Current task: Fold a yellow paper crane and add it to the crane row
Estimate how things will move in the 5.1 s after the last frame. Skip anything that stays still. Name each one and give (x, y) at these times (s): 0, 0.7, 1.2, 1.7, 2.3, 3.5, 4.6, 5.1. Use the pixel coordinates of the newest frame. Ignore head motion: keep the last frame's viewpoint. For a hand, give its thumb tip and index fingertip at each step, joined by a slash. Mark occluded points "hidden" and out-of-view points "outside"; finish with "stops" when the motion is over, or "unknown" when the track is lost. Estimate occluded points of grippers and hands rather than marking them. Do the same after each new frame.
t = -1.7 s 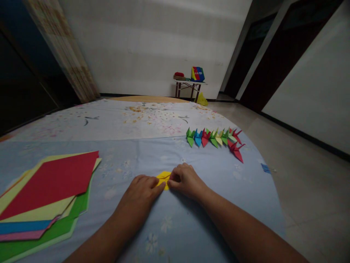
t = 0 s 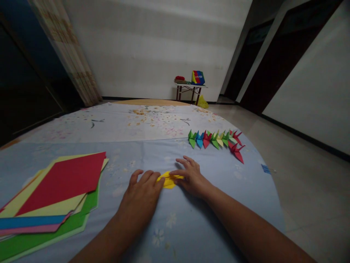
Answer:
left hand: (156, 189)/(165, 183) (164, 199)/(172, 184) (162, 183)/(164, 173) (162, 181)/(164, 179) (163, 179)/(166, 178) (167, 192)/(168, 194) (165, 189)/(171, 189) (163, 194)/(172, 190)
right hand: (175, 182)/(170, 174) (176, 182)/(172, 177) (174, 182)/(172, 174) (175, 181)/(173, 176) (174, 181)/(172, 174) (175, 193)/(174, 189) (174, 186)/(176, 184) (173, 184)/(176, 181)

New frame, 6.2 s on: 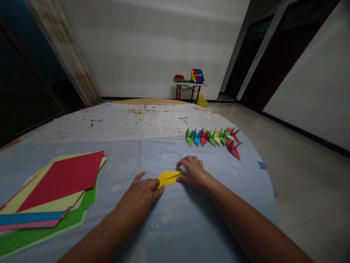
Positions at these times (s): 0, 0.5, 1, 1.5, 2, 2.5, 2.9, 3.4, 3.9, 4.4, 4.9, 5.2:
left hand: (155, 193)/(167, 191) (154, 192)/(164, 194) (161, 189)/(165, 186) (163, 190)/(169, 182) (160, 186)/(166, 179) (163, 184)/(168, 182) (165, 183)/(167, 182) (164, 181)/(167, 182) (163, 184)/(170, 181) (162, 187)/(170, 183) stops
right hand: (177, 180)/(178, 167) (176, 179)/(174, 169) (175, 171)/(171, 162) (176, 177)/(169, 172) (172, 180)/(167, 176) (172, 180)/(170, 178) (173, 177)/(172, 177) (170, 177)/(171, 178) (170, 177)/(172, 176) (173, 177)/(174, 177) (174, 176)/(174, 176) (170, 177)/(173, 172)

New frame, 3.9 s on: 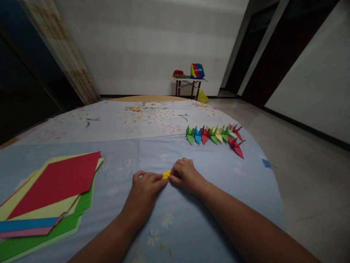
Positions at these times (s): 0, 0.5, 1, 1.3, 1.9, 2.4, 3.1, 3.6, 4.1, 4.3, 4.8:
left hand: (162, 185)/(170, 183) (162, 189)/(170, 184) (161, 190)/(170, 184) (161, 189)/(170, 183) (161, 189)/(170, 184) (159, 190)/(170, 184) (159, 192)/(169, 182) (159, 194)/(170, 184) (162, 186)/(167, 180) (160, 178)/(161, 171) (156, 168)/(159, 169)
right hand: (170, 178)/(173, 177) (173, 178)/(175, 177) (174, 176)/(175, 176) (170, 178)/(173, 172) (174, 173)/(176, 159) (172, 180)/(166, 176) (171, 184)/(165, 180) (175, 173)/(174, 171) (174, 177)/(173, 166) (173, 179)/(170, 170) (173, 165)/(166, 163)

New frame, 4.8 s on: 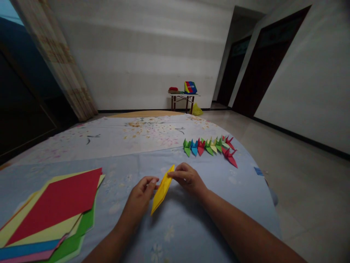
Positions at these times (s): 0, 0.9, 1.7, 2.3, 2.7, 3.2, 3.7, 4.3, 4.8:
yellow folded origami paper: (164, 188) (156, 180) (155, 177) (157, 177) (155, 176) (157, 173) (159, 173) (158, 174) (158, 177)
left hand: (158, 181)/(161, 182) (157, 179)/(155, 177) (157, 179)/(154, 176) (159, 180)/(156, 177) (157, 180)/(155, 177) (156, 182)/(158, 174) stops
right hand: (173, 177)/(167, 175) (160, 179)/(160, 179) (160, 179)/(159, 175) (160, 178)/(163, 177) (157, 181)/(159, 178) (159, 180)/(158, 176) (162, 177)/(160, 176) stops

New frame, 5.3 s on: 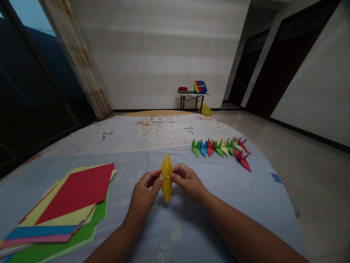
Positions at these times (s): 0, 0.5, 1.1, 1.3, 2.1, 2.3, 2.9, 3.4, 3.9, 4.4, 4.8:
yellow folded origami paper: (167, 178) (167, 179) (167, 184) (170, 191) (176, 198) stops
left hand: (164, 177)/(164, 172) (166, 179)/(160, 175) (166, 180)/(159, 169) (168, 184)/(162, 175) (173, 206)/(179, 200) (172, 207)/(178, 202) (170, 210)/(179, 200) (170, 212)/(181, 200) (167, 217)/(183, 204) (162, 221)/(183, 216) (156, 229)/(181, 223)
right hand: (170, 175)/(171, 175) (169, 175)/(171, 175) (170, 179)/(171, 168) (172, 182)/(173, 171) (173, 188)/(179, 180) (173, 184)/(179, 179) (171, 172)/(177, 169) (168, 183)/(175, 173) (172, 187)/(178, 177) (173, 190)/(178, 179) (173, 190)/(178, 179)

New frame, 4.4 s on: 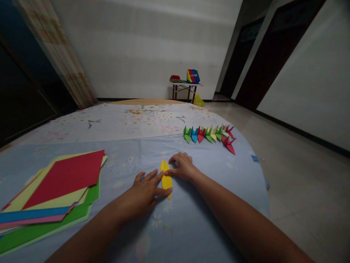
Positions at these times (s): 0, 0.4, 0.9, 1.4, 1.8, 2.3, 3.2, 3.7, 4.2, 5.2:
left hand: (154, 198)/(173, 193) (148, 204)/(171, 198) (149, 209)/(168, 209) (160, 187)/(166, 175) (162, 184)/(165, 179) (163, 185)/(164, 179) (157, 178)/(163, 176) (156, 177)/(164, 175) (155, 178)/(163, 174) (153, 178)/(163, 173)
right hand: (164, 172)/(169, 163) (164, 173)/(169, 163) (165, 173)/(169, 163) (165, 174)/(169, 164) (166, 168)/(170, 164) (166, 167)/(164, 165) (171, 186)/(166, 181) stops

